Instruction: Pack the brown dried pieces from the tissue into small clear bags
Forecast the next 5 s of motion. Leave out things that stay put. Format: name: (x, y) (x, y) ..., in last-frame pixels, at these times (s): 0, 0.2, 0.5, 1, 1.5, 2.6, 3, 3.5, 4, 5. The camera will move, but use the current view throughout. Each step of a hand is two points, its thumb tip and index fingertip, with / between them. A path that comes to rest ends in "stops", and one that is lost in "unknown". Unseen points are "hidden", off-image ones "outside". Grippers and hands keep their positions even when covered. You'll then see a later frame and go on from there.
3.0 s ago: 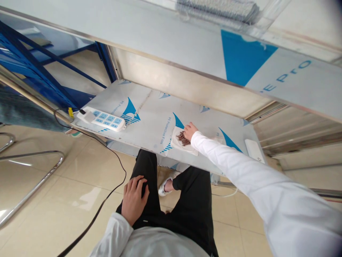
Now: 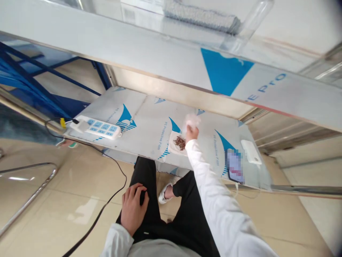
stack of small clear bags: hidden (147, 127) (142, 132) (143, 133) (147, 133) stops
small clear zip bag: hidden hidden hidden (161, 169) (178, 212) (176, 181) (171, 197) (176, 205) (170, 205) (186, 217)
left hand: (144, 194)/(144, 190) (141, 195)/(143, 191) (140, 196)/(143, 192) (147, 134)/(149, 130) (151, 137)/(142, 128) (179, 183)/(177, 189) (175, 201)/(173, 202) (183, 216)/(180, 224) (167, 212)/(166, 220) (190, 230)/(196, 197)

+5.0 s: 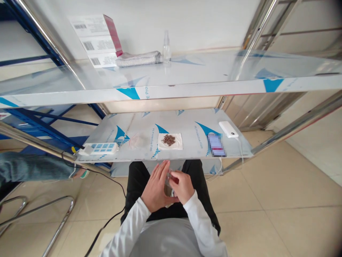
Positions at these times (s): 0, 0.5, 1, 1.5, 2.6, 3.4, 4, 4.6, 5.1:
small clear zip bag: (168, 183) (155, 168) (158, 146) (162, 135) (159, 139) (162, 137) stops
left hand: (173, 192)/(171, 166) (162, 171)/(159, 169) (163, 149)/(160, 147) (169, 138)/(167, 135) (166, 141)/(163, 139) (169, 140)/(163, 136) (159, 134)/(160, 136) (162, 135)/(163, 137) (165, 136)/(166, 138)
right hand: (172, 176)/(167, 179) (173, 144)/(171, 141) (169, 136)/(169, 135) (164, 136)/(162, 135) (171, 139)/(170, 139) (162, 139)/(160, 136) (165, 134)/(165, 135) (164, 135)/(165, 136) (166, 136)/(167, 138)

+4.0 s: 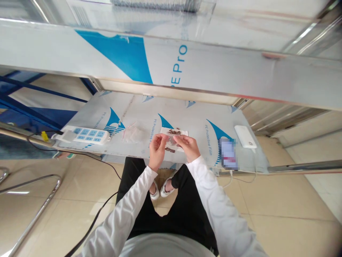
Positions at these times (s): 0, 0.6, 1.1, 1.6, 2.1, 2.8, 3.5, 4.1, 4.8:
small clear zip bag: (170, 144) (173, 144) (174, 147) (175, 153) (175, 155) (204, 146) (203, 141) stops
small clear zip bag: hidden hidden hidden hidden hidden hidden (133, 135) (154, 149) (161, 156)
left hand: (166, 136)/(166, 138) (171, 139)/(171, 140) (175, 142)/(175, 142) (176, 140)/(176, 142) (175, 143)/(177, 147) (149, 143)/(151, 148) (135, 136)/(135, 135) (157, 148)/(155, 144) (165, 157)/(165, 159)
right hand: (174, 137)/(173, 136) (174, 140)/(174, 139) (177, 142)/(176, 142) (177, 139)/(178, 143) (177, 145)/(179, 149) (202, 137)/(204, 139) (189, 152)/(192, 144) (161, 149)/(159, 148) (164, 161)/(161, 162)

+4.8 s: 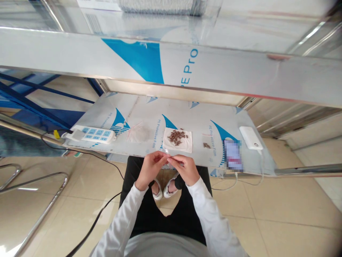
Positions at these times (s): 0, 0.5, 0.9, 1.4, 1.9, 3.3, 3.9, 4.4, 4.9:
small clear zip bag: (166, 156) (161, 156) (167, 165) (168, 167) (163, 166) (157, 165) (171, 153) (162, 151) (161, 150)
left hand: (169, 157)/(169, 158) (166, 162)/(166, 165) (164, 163)/(162, 168) (165, 166)/(162, 173) (155, 158)/(155, 158) (165, 164)/(161, 160) (176, 154)/(175, 148) (171, 149)/(166, 145) (169, 149)/(164, 145)
right hand: (169, 160)/(165, 161) (169, 165)/(167, 159) (174, 168)/(168, 168) (173, 168)/(165, 164) (173, 164)/(168, 163) (180, 142)/(177, 142) (170, 152)/(168, 149) (179, 144)/(178, 142) (179, 144)/(176, 142)

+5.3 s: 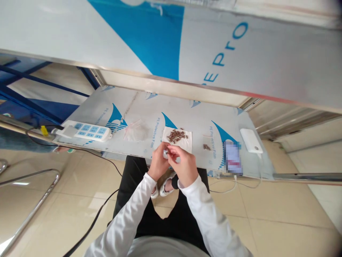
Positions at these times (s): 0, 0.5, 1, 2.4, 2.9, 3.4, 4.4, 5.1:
small clear zip bag: (166, 154) (161, 156) (164, 152) (176, 164) (185, 174) (207, 143) stops
small clear zip bag: hidden hidden hidden hidden hidden hidden (140, 144) (150, 154)
left hand: (172, 155)/(171, 149) (168, 154)/(164, 150) (169, 152)/(165, 148) (176, 161)/(176, 161) (181, 161)/(187, 163) (127, 135)/(122, 132) (134, 134)/(132, 136) (153, 157)/(153, 148)
right hand: (170, 155)/(167, 148) (174, 144)/(175, 143) (172, 145)/(172, 144) (180, 161)/(179, 163) (187, 163)/(185, 162) (211, 134)/(218, 132) (148, 151)/(146, 146) (151, 147)/(149, 148)

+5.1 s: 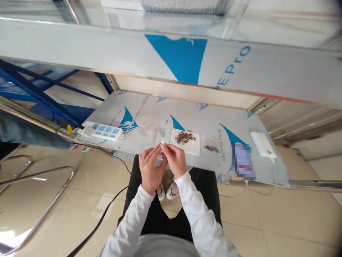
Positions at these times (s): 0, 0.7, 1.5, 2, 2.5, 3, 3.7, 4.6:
small clear zip bag: (161, 153) (186, 175) (166, 164) (173, 154) (179, 156) (169, 158) (170, 156) (172, 156)
left hand: (164, 155)/(164, 147) (189, 182)/(193, 161) (175, 164)/(172, 157) (181, 155)/(177, 149) (184, 159)/(183, 151) (177, 157)/(172, 154) (177, 156)/(172, 151) (180, 156)/(176, 152)
right hand: (163, 146)/(160, 147) (187, 175)/(183, 171) (185, 142)/(183, 141) (184, 139)/(183, 140) (179, 157)/(179, 156) (183, 143)/(183, 144) (180, 147)/(180, 146) (190, 141)/(190, 140)

